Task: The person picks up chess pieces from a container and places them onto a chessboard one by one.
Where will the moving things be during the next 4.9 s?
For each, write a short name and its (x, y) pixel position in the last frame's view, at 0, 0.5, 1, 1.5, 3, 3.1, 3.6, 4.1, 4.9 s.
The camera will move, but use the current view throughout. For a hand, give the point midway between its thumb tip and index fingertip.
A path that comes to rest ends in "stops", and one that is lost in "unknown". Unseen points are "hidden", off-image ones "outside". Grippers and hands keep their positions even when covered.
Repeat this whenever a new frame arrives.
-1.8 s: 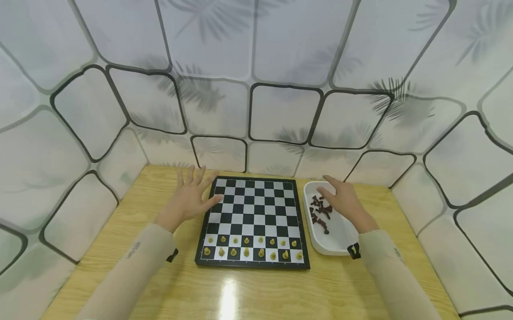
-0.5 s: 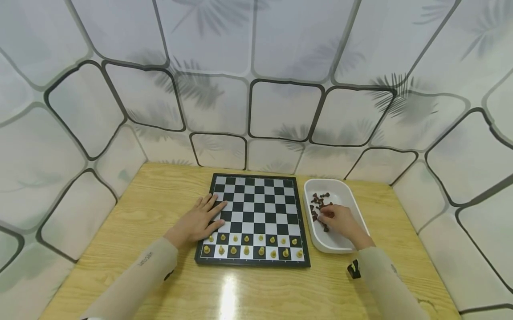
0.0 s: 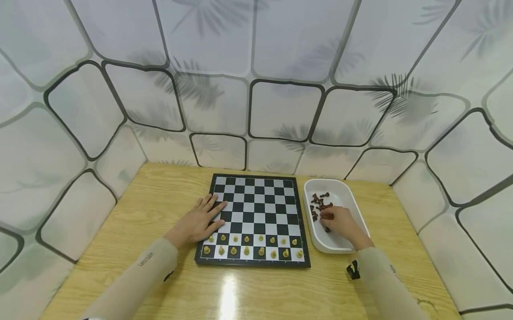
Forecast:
dark brown chess piece: (325, 217) (327, 212) (324, 202) (317, 195) (258, 178) (255, 178) (245, 174) (234, 176) (232, 178)
right hand: (319, 218) (320, 213) (318, 204) (310, 196) (252, 181) (249, 181) (239, 177) (229, 178) (229, 181)

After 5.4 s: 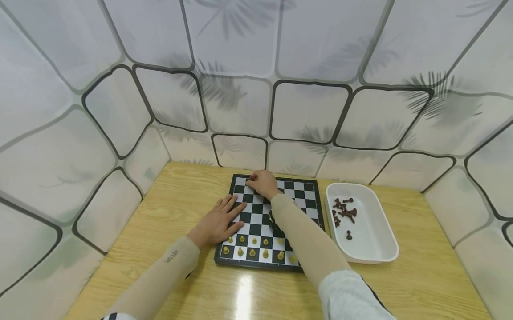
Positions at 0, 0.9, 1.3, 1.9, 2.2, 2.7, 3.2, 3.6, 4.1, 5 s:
right hand: (248, 181) (247, 181) (255, 176) (285, 172) (303, 177) (330, 189) (341, 202) (339, 211) (337, 215) (334, 220)

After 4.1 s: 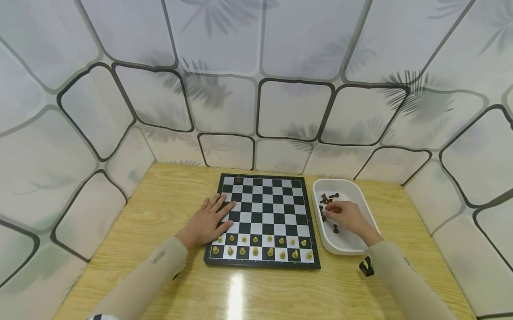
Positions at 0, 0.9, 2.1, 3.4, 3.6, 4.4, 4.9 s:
dark brown chess piece: hidden (327, 213) (331, 207) (314, 182) (311, 179) (301, 175) (299, 177)
right hand: (324, 211) (321, 215) (326, 210) (309, 183) (306, 181) (298, 175) (297, 177)

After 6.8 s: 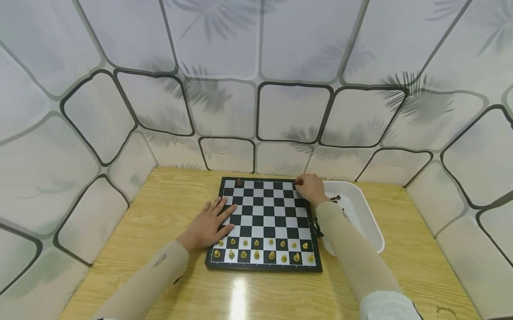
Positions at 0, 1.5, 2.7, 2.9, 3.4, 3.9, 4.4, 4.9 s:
right hand: (296, 183) (335, 195) (338, 215) (338, 215) (337, 217) (335, 216) (335, 215) (333, 208)

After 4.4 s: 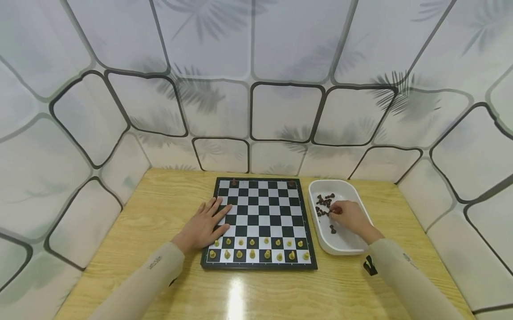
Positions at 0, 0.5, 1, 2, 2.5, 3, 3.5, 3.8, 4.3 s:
dark brown chess piece: (333, 211) (334, 203) (330, 196) (305, 181) (298, 176) (294, 174) (287, 173) (283, 174) (276, 179)
right hand: (329, 213) (327, 206) (322, 198) (298, 183) (291, 178) (288, 177) (283, 175) (278, 177) (272, 181)

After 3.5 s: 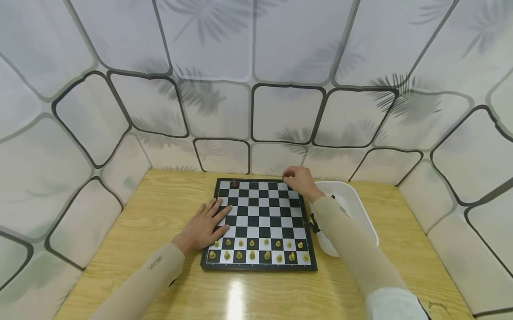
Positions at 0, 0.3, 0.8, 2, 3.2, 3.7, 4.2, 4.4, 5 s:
dark brown chess piece: (288, 174) (283, 175) (276, 181) (274, 182) stops
right hand: (283, 176) (279, 178) (273, 182) (272, 184) (273, 183) (281, 172) (305, 174) (314, 180) (333, 204)

